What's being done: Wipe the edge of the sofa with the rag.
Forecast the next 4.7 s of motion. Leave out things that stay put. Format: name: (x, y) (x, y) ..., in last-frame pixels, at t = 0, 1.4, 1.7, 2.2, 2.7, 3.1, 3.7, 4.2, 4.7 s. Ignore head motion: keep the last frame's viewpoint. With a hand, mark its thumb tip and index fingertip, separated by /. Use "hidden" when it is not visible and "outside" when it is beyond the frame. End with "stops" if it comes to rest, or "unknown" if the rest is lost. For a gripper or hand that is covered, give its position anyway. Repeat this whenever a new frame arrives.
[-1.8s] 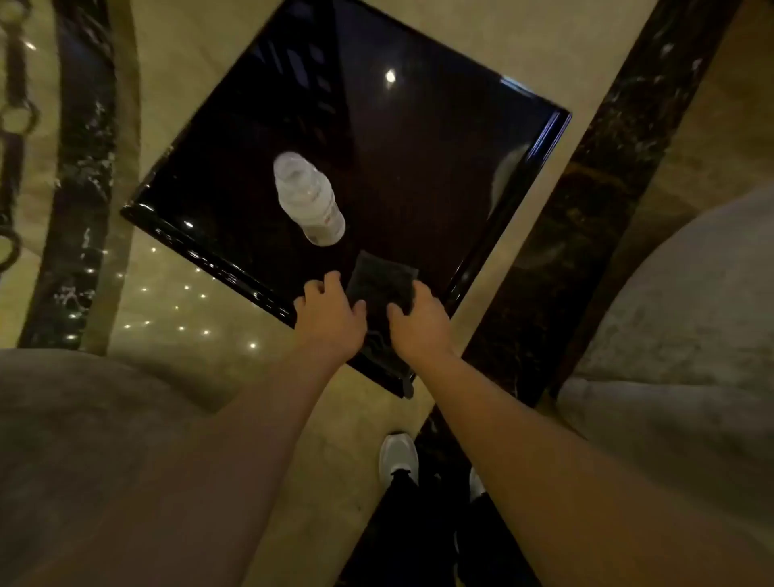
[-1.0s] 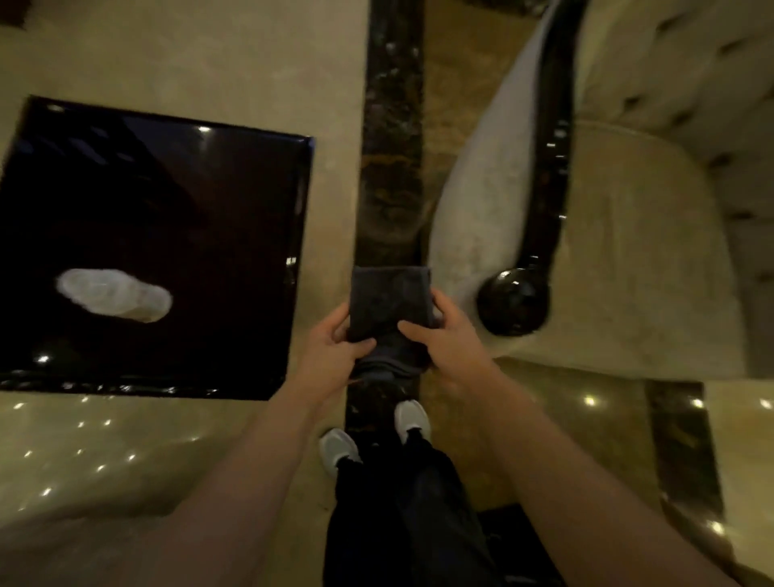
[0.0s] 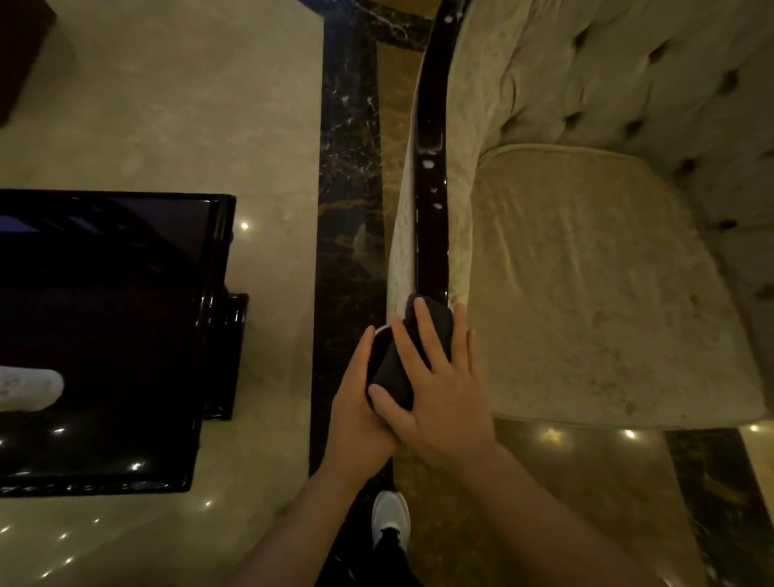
dark gray rag: (411, 351) (422, 242) (416, 155) (432, 61) outside outside outside outside outside
left hand: (426, 402)/(372, 325) (445, 339)/(401, 297) (459, 242)/(389, 210) (469, 174)/(397, 116) outside outside outside outside outside
right hand: (374, 383)/(397, 319) (384, 262)/(436, 202) (385, 144)/(445, 83) (410, 27)/outside outside outside outside outside outside

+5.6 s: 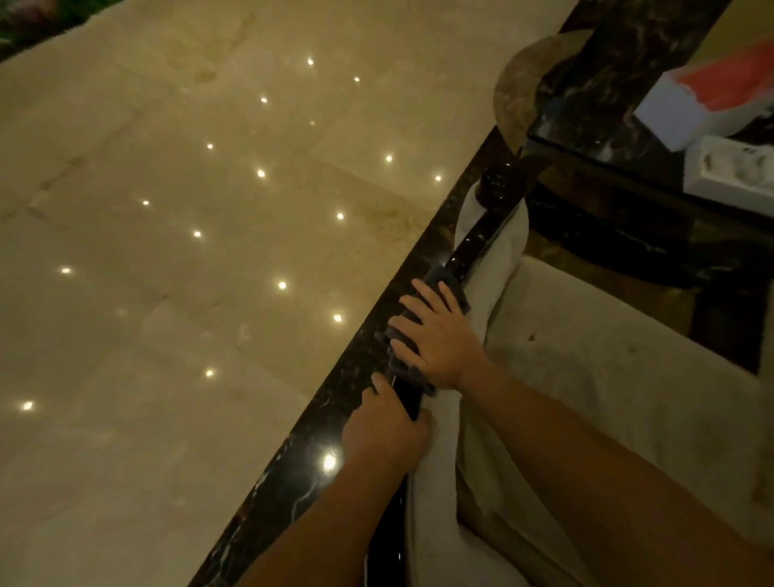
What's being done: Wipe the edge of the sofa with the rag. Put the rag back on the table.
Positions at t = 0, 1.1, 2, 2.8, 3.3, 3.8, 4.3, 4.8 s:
dark gray rag: (426, 327) (485, 212) (506, 171) (539, 192) (474, 44) outside outside outside
left hand: (430, 406)/(379, 370) (493, 250)/(464, 244) (515, 228)/(483, 221) (533, 200)/(511, 184) (465, 32)/(470, 33) outside outside outside
right hand: (395, 338)/(395, 324) (480, 196)/(481, 186) (486, 171)/(495, 152) (549, 179)/(541, 179) (510, 11)/(498, 25) (497, 3)/outside outside outside

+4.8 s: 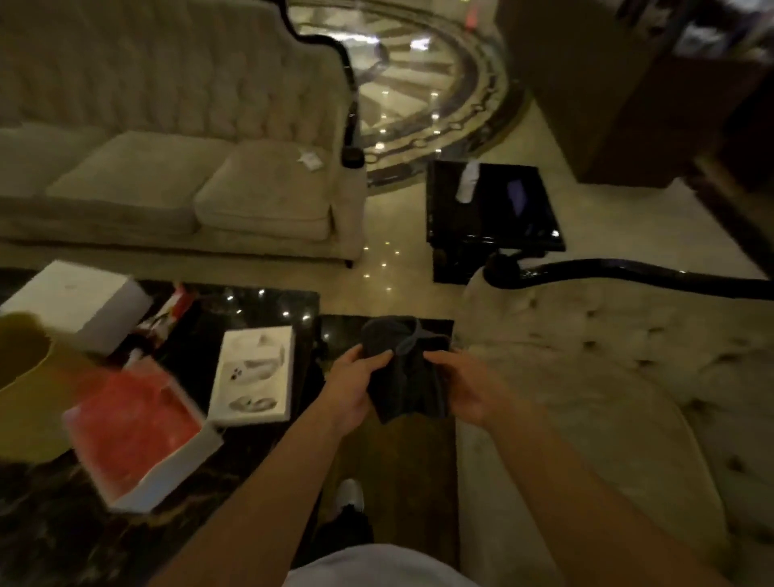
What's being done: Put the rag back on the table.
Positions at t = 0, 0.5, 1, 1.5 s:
dark gray rag: (406, 367) (457, 234) (470, 177) (462, 208)
left hand: (390, 356)/(389, 345) (452, 219)/(452, 217) (464, 160)/(467, 156) (455, 201)/(456, 200)
right hand: (417, 361)/(413, 352) (476, 232)/(474, 232) (482, 180)/(482, 179) (471, 215)/(474, 208)

